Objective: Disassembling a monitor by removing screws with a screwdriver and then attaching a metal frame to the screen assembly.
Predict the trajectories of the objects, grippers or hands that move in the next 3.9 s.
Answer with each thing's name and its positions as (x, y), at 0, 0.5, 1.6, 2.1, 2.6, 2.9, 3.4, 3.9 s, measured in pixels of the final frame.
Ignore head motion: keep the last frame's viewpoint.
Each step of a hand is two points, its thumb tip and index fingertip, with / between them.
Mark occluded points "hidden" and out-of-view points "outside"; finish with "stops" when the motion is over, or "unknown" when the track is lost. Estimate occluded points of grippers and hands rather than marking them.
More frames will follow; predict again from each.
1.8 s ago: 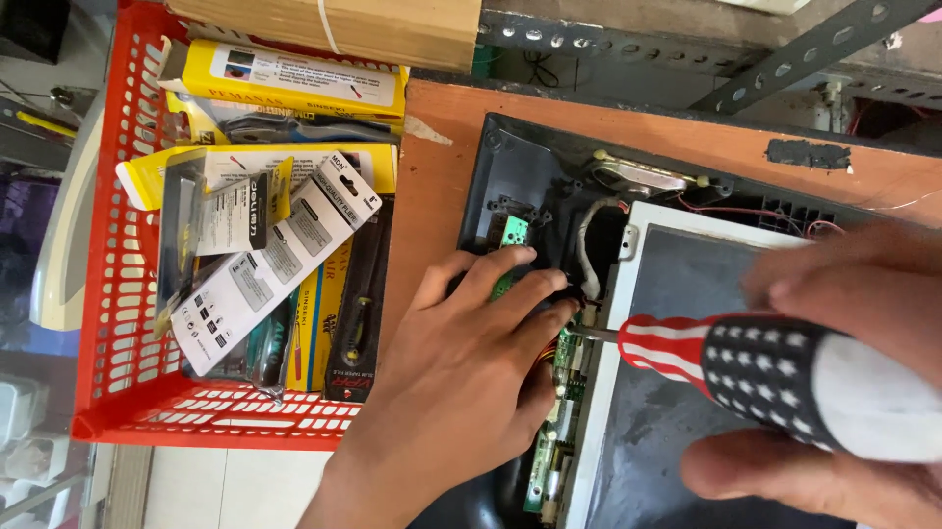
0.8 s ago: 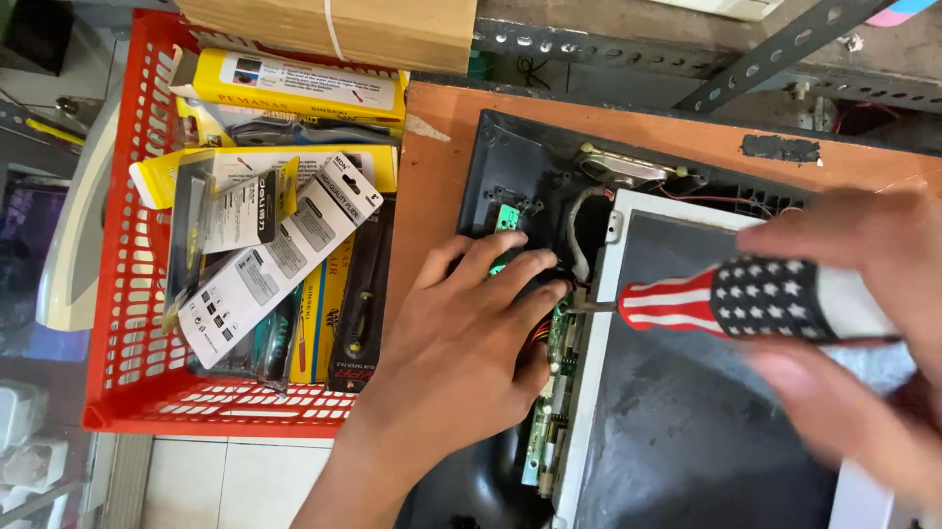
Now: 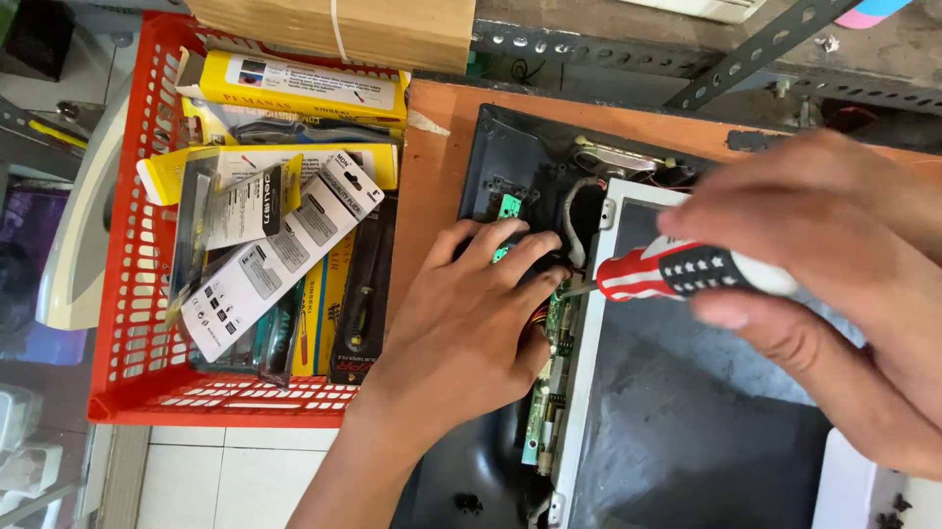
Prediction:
stars-and-stripes screwdriver: (648, 273) (659, 284) (663, 280) (658, 284) (648, 278) (660, 285) (676, 306) (648, 284)
left hand: (541, 329)/(558, 272) (547, 336)/(554, 274) (545, 329)/(556, 275) (540, 330)/(559, 272) (541, 330)/(563, 270) (543, 327)/(560, 270) (543, 326)/(563, 254) (544, 290)/(557, 290)
right hand: (687, 330)/(724, 201) (666, 303)/(711, 210) (681, 263)/(856, 254) (709, 319)/(713, 200) (625, 289)/(753, 234) (677, 308)/(730, 236) (804, 329)/(717, 281) (621, 306)/(797, 260)

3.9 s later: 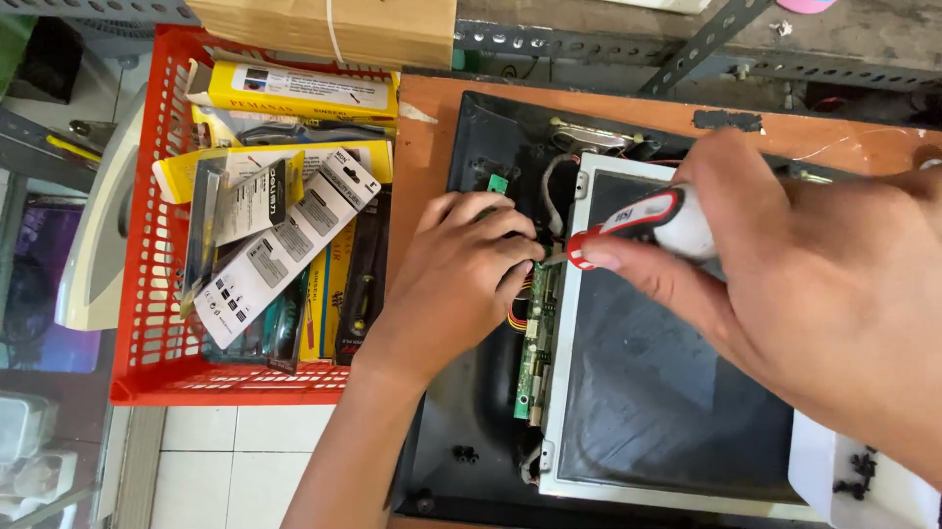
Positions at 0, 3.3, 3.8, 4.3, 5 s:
stars-and-stripes screwdriver: (611, 232) hidden hidden outside outside
left hand: (526, 255)/(538, 256) (482, 277)/(540, 231) (483, 271)/(541, 241) (558, 287)/(599, 274) (798, 402)/(827, 389)

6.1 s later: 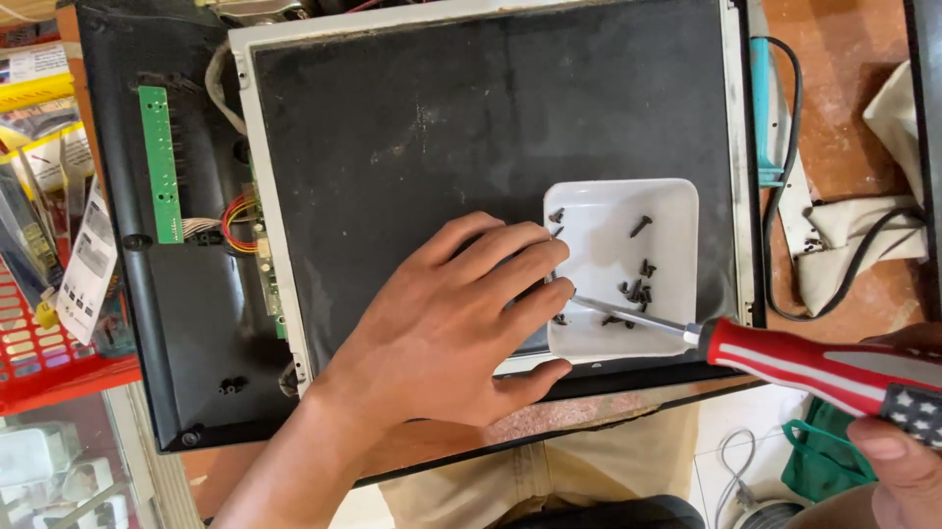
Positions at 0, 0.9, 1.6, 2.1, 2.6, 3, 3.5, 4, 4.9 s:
stars-and-stripes screwdriver: (780, 357) hidden hidden (807, 327) (835, 333) (778, 390) (665, 312) (663, 320) (813, 308)
small black screw: hidden hidden (577, 301) (573, 298) (567, 292) (561, 287) (554, 280) (557, 270) (554, 283)
left hand: (570, 362)/(548, 294) (577, 314)/(576, 262) (538, 281)/(573, 295) (556, 291)/(572, 287) (546, 287)/(574, 288) (546, 282)/(569, 284) (522, 263)/(544, 275) (528, 273)/(547, 271) (541, 299)/(545, 282)

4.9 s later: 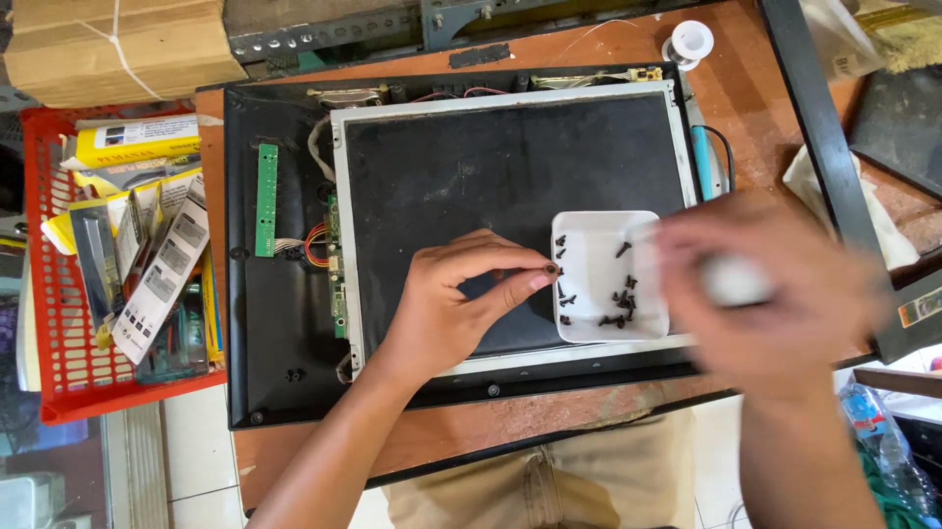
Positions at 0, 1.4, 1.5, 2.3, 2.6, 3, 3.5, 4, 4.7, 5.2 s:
stars-and-stripes screwdriver: (732, 282) (754, 266) (740, 248) (671, 187) (602, 191) (441, 164) (367, 144) (398, 109) (437, 98) (440, 98)
narrow green button circuit board: (266, 200) (266, 200) (266, 200) (266, 200) (266, 200) (266, 200) (266, 200) (289, 197) (267, 187) (267, 188)
small black screw: (556, 270) (549, 257) (541, 249) (469, 221) (412, 234) (290, 232) (242, 207) (291, 169) (330, 161) (330, 162)
left hand: (547, 283)/(550, 270) (540, 260)/(541, 251) (534, 254)/(535, 245) (464, 237)/(470, 222) (407, 251)/(408, 236) (281, 246)/(297, 234) (214, 213)/(244, 204) (302, 198)/(268, 124) (241, 153)/(246, 131) (243, 160)/(253, 119)
right hand: (682, 231)/(678, 234) outside/(929, 241) outside/(936, 218) (777, 169)/(785, 138) (689, 168)/(688, 150) (501, 121)/(505, 129) (408, 98)/(432, 119) (435, 62)/(425, 77) (479, 47)/(470, 59) (486, 48)/(474, 61)

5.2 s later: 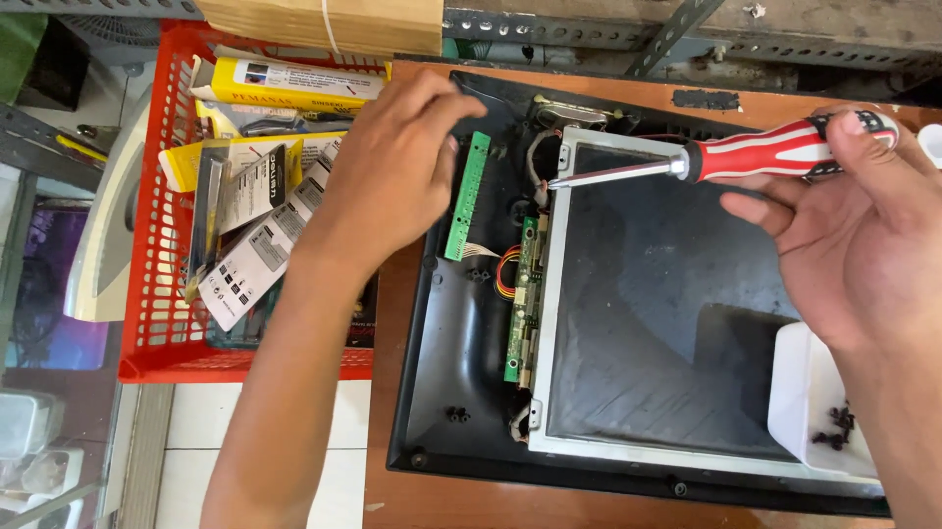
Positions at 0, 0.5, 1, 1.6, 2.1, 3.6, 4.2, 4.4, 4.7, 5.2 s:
stars-and-stripes screwdriver: (733, 157) (725, 154) (726, 155) (726, 159) (727, 161) (722, 184) (729, 194) (735, 195) (735, 194) (734, 159)
small black screw: (549, 185) (546, 185) (553, 184) (551, 191) (554, 192) (541, 238) (550, 254) (555, 256) (555, 254) (550, 219)
left hand: (453, 159)/(481, 117) (440, 270)/(507, 127) (450, 267)/(476, 112) (448, 264)/(483, 121) (448, 262)/(481, 131) (456, 282)/(476, 134) (458, 274)/(477, 121) (454, 278)/(472, 114) (460, 283)/(472, 122) (465, 284)/(476, 127)
right hand: (840, 123)/(818, 132) (827, 120)/(815, 129) (828, 121)/(804, 128) (831, 125)/(813, 127) (830, 124)/(815, 125) (825, 174)/(798, 136) (803, 193)/(774, 147) (813, 191)/(787, 147) (816, 189)/(779, 152) (813, 186)/(793, 188)

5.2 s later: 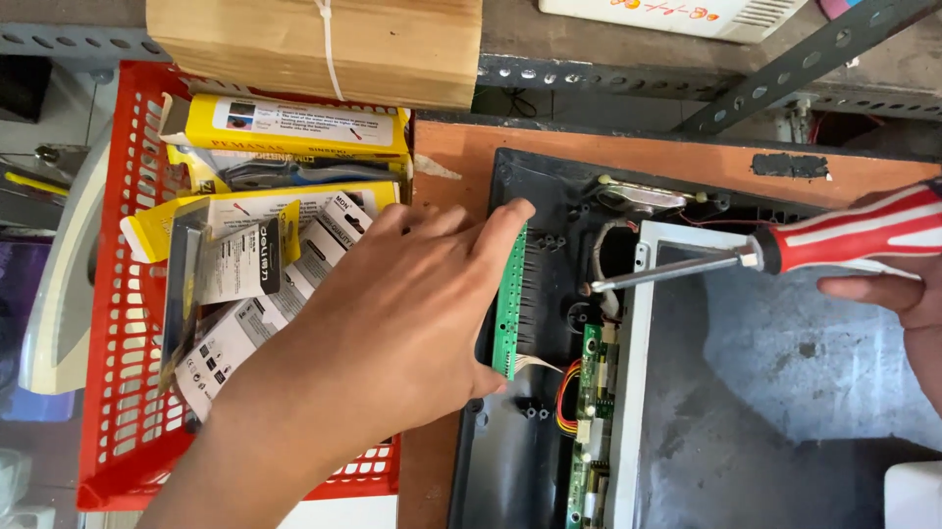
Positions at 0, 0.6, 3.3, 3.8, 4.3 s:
stars-and-stripes screwdriver: (824, 241) (733, 276) hidden hidden hidden
narrow green button circuit board: (511, 301) (508, 324) (511, 265) (508, 294) (503, 294)
small black screw: (587, 288) (522, 329) hidden hidden hidden
left hand: (503, 403)/(519, 211) (497, 398)/(523, 225) (506, 340)/(483, 223) (500, 379)/(512, 246) (482, 372)/(507, 249)
right hand: (940, 293)/(902, 285) (867, 236)/(852, 169) unknown

